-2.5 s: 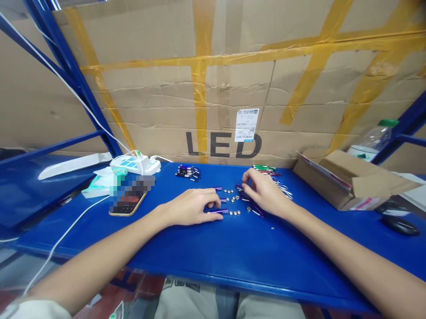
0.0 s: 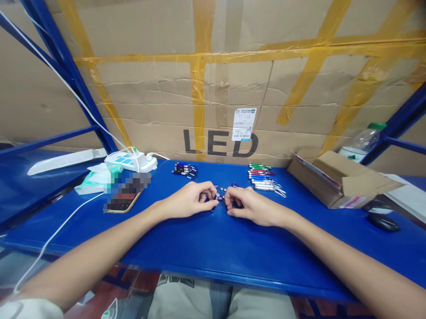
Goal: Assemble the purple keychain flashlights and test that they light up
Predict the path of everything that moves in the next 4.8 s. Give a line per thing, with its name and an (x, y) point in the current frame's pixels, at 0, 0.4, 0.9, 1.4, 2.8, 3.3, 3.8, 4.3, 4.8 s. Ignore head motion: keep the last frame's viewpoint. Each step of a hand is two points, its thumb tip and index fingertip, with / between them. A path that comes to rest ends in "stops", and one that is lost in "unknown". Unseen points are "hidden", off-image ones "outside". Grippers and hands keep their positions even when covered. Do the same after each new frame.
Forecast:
right hand: (229, 211)/(230, 209) (227, 210)/(230, 209) (226, 206)/(226, 207) (234, 209)/(232, 207) (236, 212)/(233, 205) (240, 211)/(235, 207) (242, 211)/(235, 206) (242, 210)/(236, 208) (240, 208)/(236, 204)

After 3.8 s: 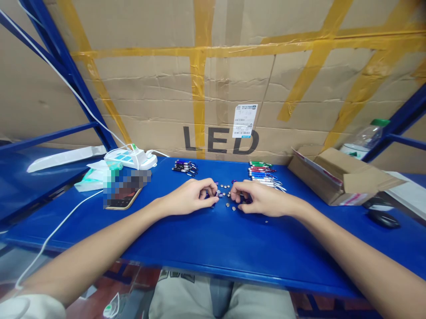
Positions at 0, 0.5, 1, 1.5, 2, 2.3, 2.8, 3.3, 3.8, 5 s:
left hand: (218, 200)/(216, 196) (219, 200)/(216, 196) (219, 200)/(217, 196) (219, 200)/(217, 195) (220, 198)/(218, 194) (220, 199)/(220, 194) (220, 203)/(219, 196) (221, 204)/(224, 199) (222, 208)/(225, 202) (221, 200)/(224, 195)
right hand: (242, 208)/(235, 203) (243, 207)/(236, 205) (241, 205)/(236, 201) (240, 206)/(238, 203) (242, 208)/(235, 201) (243, 208)/(236, 203) (241, 208)/(234, 202) (236, 193)/(232, 184) (230, 200)/(224, 188) (236, 202)/(233, 198)

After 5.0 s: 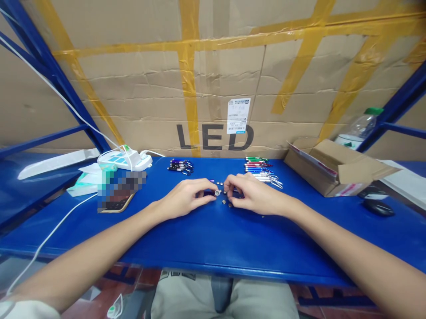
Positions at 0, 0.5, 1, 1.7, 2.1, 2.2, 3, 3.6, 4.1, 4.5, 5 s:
right hand: (232, 199)/(228, 195) (234, 206)/(229, 203) (230, 195)/(228, 189) (223, 196)/(219, 187) (228, 191)/(223, 183) (230, 189)/(224, 182) (228, 200)/(223, 196) (222, 195)/(218, 186) (226, 191)/(219, 186) (227, 191)/(219, 185) (228, 191)/(220, 190)

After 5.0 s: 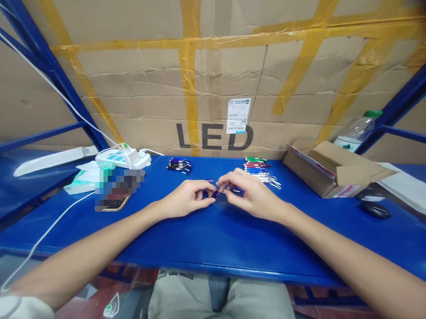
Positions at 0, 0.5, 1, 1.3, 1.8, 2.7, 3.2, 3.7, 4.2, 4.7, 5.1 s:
purple keychain flashlight body: (216, 193) (214, 193) (214, 193) (216, 192) (217, 189) (214, 191) (213, 187) stops
left hand: (215, 200)/(216, 196) (215, 199)/(218, 195) (214, 198)/(219, 193) (215, 199)/(219, 194) (216, 195)/(217, 193) (214, 195)/(214, 189) (212, 190)/(211, 185) (212, 189)/(212, 184) (212, 189)/(210, 186) (213, 189)/(212, 186) (212, 187)/(211, 182)
right hand: (227, 191)/(218, 189) (239, 185)/(233, 184) (239, 199)/(236, 198) (224, 187)/(225, 186) (224, 187)/(223, 187) (218, 191)/(223, 190) (216, 186)/(222, 186) (218, 185)/(220, 188) (213, 186)/(222, 192) (214, 186)/(222, 190) (216, 185)/(221, 187)

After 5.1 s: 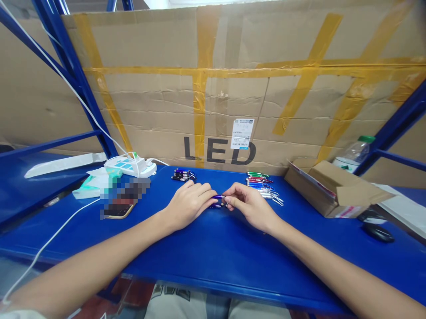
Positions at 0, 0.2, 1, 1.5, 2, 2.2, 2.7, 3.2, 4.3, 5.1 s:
purple keychain flashlight body: (218, 198) (218, 200) (219, 200) (212, 194) (207, 190) (207, 191) (208, 192) (208, 195) (209, 199) (211, 200)
left hand: (218, 200)/(216, 195) (218, 202)/(217, 196) (217, 201)/(218, 197) (217, 198)/(217, 194) (214, 192)/(214, 186) (214, 192)/(216, 182) (214, 194)/(215, 187) (215, 198)/(215, 192) (213, 204)/(213, 198) (215, 204)/(217, 197)
right hand: (222, 197)/(226, 200) (220, 199)/(225, 202) (221, 200)/(228, 207) (229, 192)/(229, 197) (234, 195)/(231, 197) (232, 200)/(228, 200) (232, 199)/(228, 201) (233, 197)/(230, 200) (235, 193)/(231, 196) (235, 193)/(232, 196)

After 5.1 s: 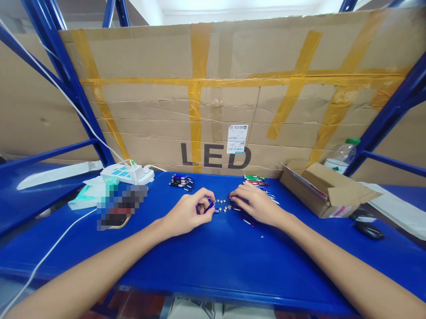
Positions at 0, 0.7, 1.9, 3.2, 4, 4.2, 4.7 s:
left hand: (213, 209)/(215, 203) (214, 205)/(220, 196) (213, 200)/(219, 193) (215, 201)/(211, 197) (216, 203)/(212, 199) (215, 202)/(212, 199) (217, 205)/(216, 199)

